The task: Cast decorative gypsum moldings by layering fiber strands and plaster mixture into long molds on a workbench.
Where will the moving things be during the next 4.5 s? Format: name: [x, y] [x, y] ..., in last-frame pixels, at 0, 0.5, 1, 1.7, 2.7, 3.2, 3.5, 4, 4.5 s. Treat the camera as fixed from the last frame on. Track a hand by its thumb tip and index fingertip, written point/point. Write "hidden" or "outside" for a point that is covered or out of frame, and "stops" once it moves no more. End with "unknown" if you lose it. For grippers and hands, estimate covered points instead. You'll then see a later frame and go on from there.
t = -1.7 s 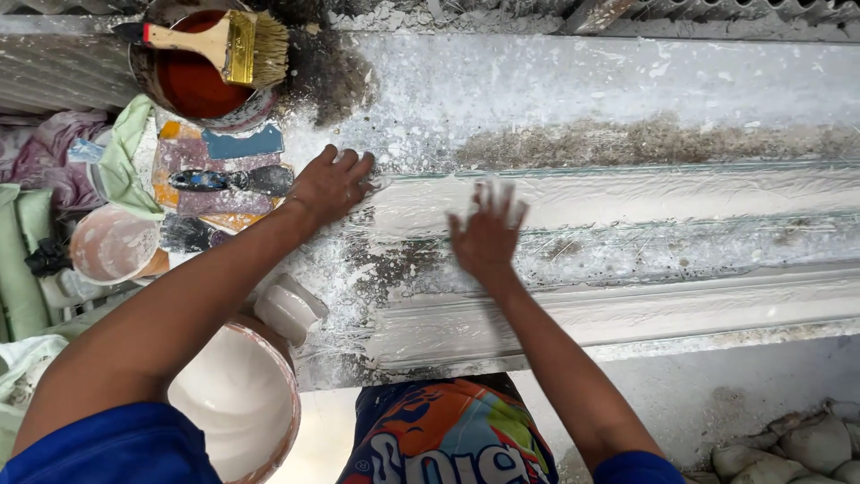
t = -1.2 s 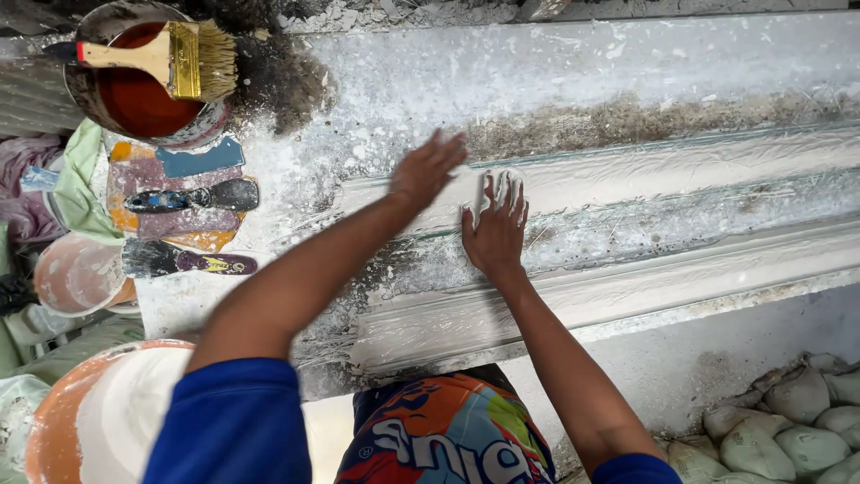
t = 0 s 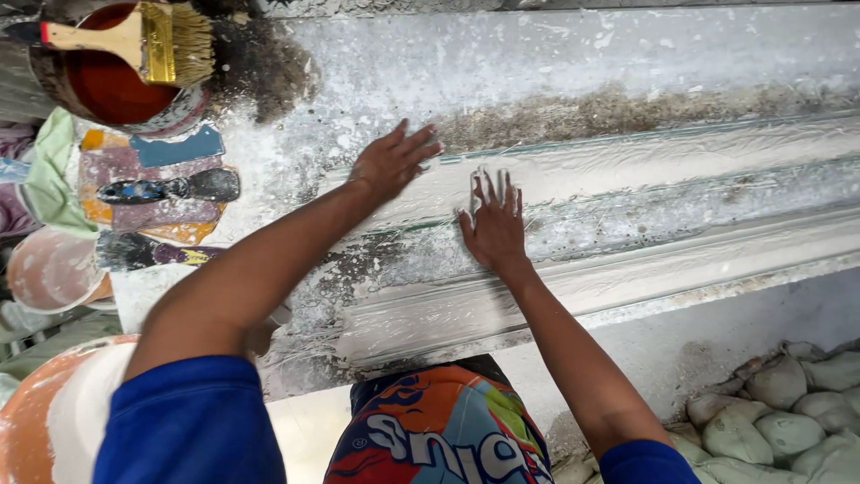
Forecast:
left hand: [413, 175]/[422, 164] [520, 162]/[531, 146] [602, 148]/[608, 138] [693, 143]/[701, 132] outside/[848, 111] [679, 141]/[670, 136] [689, 132]/[684, 127] [779, 121]/[776, 115] outside/[857, 103]
right hand: [464, 212]/[483, 189] [546, 196]/[562, 181] [643, 178]/[657, 150] [734, 170]/[744, 156] [840, 132]/[852, 108] [782, 150]/[778, 131] [824, 136]/[828, 122] outside outside

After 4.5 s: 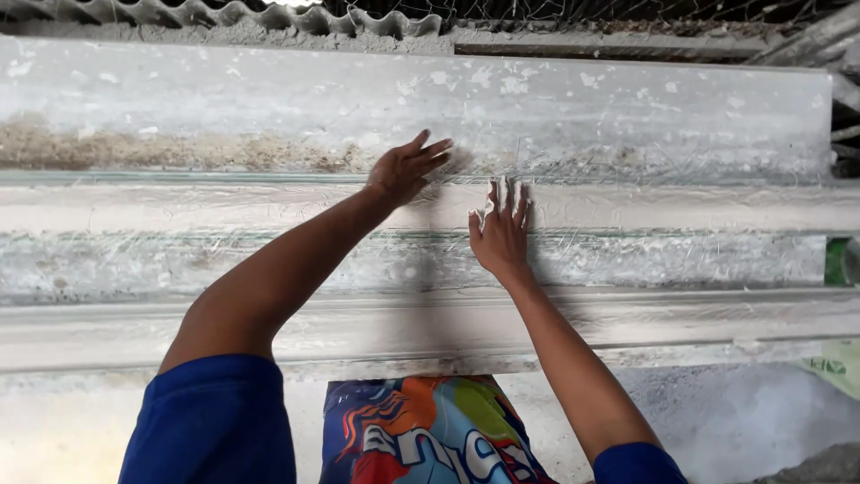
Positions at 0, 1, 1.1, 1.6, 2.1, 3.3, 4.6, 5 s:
left hand: [424, 182]/[434, 173] [274, 181]/[289, 177] [302, 180]/[316, 172] [477, 198]/[485, 184] [321, 183]/[334, 178] [567, 192]/[575, 176] [455, 188]/[463, 183] [580, 194]/[595, 177]
right hand: [470, 214]/[487, 197] [431, 213]/[446, 188] [454, 213]/[475, 188] [503, 209]/[527, 180] [411, 221]/[428, 193] [592, 210]/[605, 198] [498, 214]/[510, 188] [629, 203]/[650, 198]

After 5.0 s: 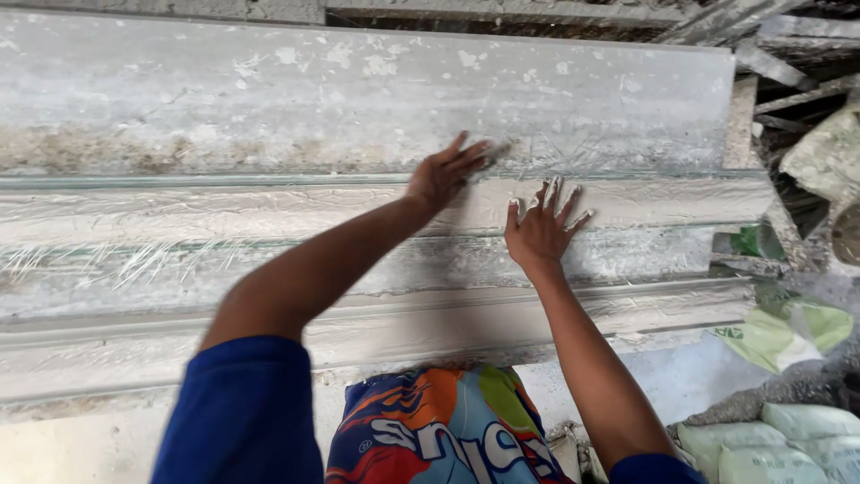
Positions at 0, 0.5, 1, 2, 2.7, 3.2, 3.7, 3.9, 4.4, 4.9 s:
left hand: [465, 189]/[482, 170] [469, 185]/[474, 175] [539, 184]/[554, 170] [754, 196]/[756, 180] [616, 251]/[607, 238] [571, 251]/[562, 241] [605, 274]/[591, 252] [649, 276]/[640, 257] [743, 246]/[724, 227] [764, 239]/[757, 221]
right hand: [511, 201]/[538, 193] [536, 216]/[567, 196] [595, 212]/[613, 192] [766, 217]/[778, 202] [665, 228]/[668, 205] [556, 214]/[553, 181] [567, 205]/[583, 162] [603, 201]/[620, 161] [698, 185]/[713, 166] [721, 161]/[717, 163]

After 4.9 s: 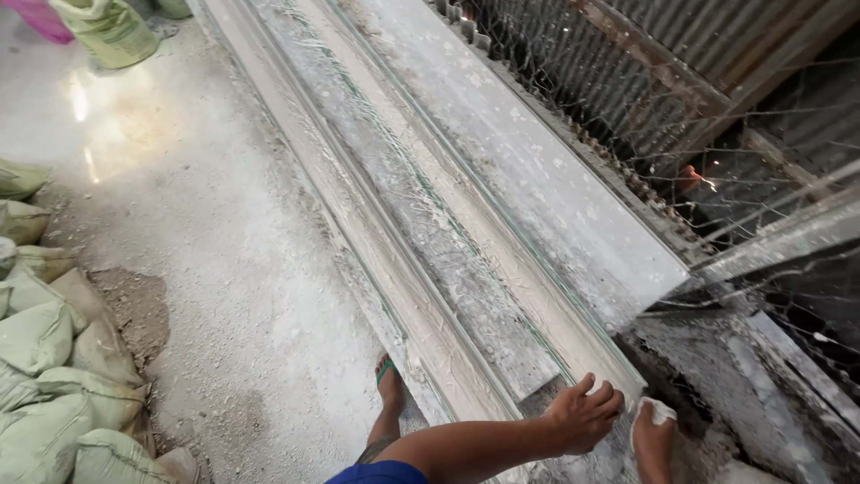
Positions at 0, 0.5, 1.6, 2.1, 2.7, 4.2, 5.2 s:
left hand: [596, 432]/[604, 410] [591, 422]/[631, 412] [593, 367]/[590, 356] [593, 416]/[598, 397] [562, 397]/[560, 397] [455, 221]/[451, 218] [338, 58]/[339, 61]
right hand: [648, 403]/[649, 414] [641, 433]/[642, 429] [603, 400]/[610, 404] [609, 395]/[625, 403] [614, 412]/[628, 408] [467, 213]/[471, 185] [354, 59]/[356, 38]

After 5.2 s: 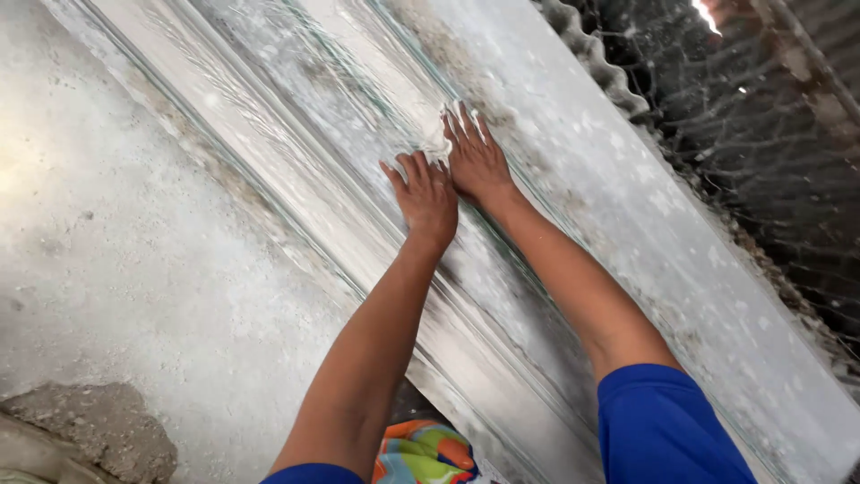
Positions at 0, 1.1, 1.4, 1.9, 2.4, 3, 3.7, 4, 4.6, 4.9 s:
left hand: [442, 185]/[428, 172] outside outside outside outside outside outside [75, 303]/[73, 282] outside/[333, 483] outside
right hand: [448, 162]/[446, 123] outside outside outside outside outside [374, 56]/[418, 53] [444, 138]/[485, 137] [585, 305]/[612, 296] [666, 440]/[697, 426]

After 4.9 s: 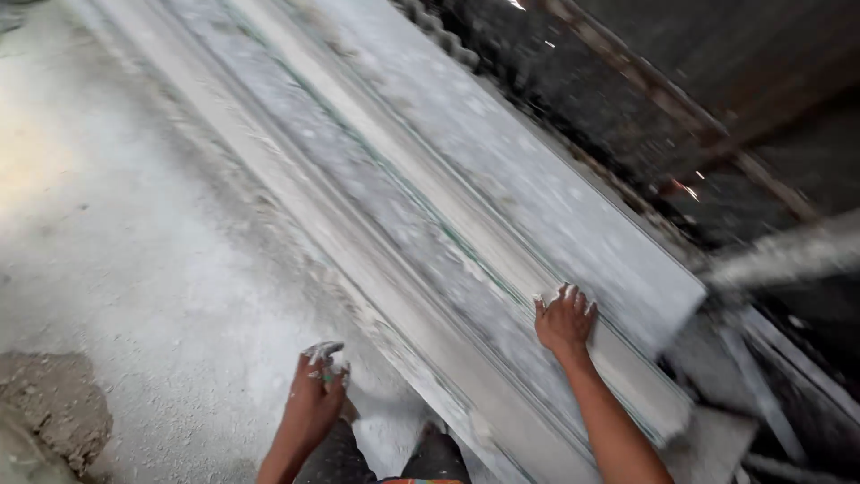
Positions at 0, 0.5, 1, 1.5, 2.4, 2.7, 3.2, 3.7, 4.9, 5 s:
left hand: [341, 371]/[340, 346] [455, 409]/[455, 382] [491, 413]/[488, 392] [476, 414]/[472, 389] [317, 335]/[308, 311] [209, 224]/[208, 200] [79, 80]/[76, 60] outside outside outside
right hand: [537, 301]/[566, 289] [667, 412]/[691, 399] [746, 400]/[730, 398] [705, 397]/[702, 389] [465, 233]/[473, 192] [388, 146]/[397, 110] [276, 23]/outside outside outside outside

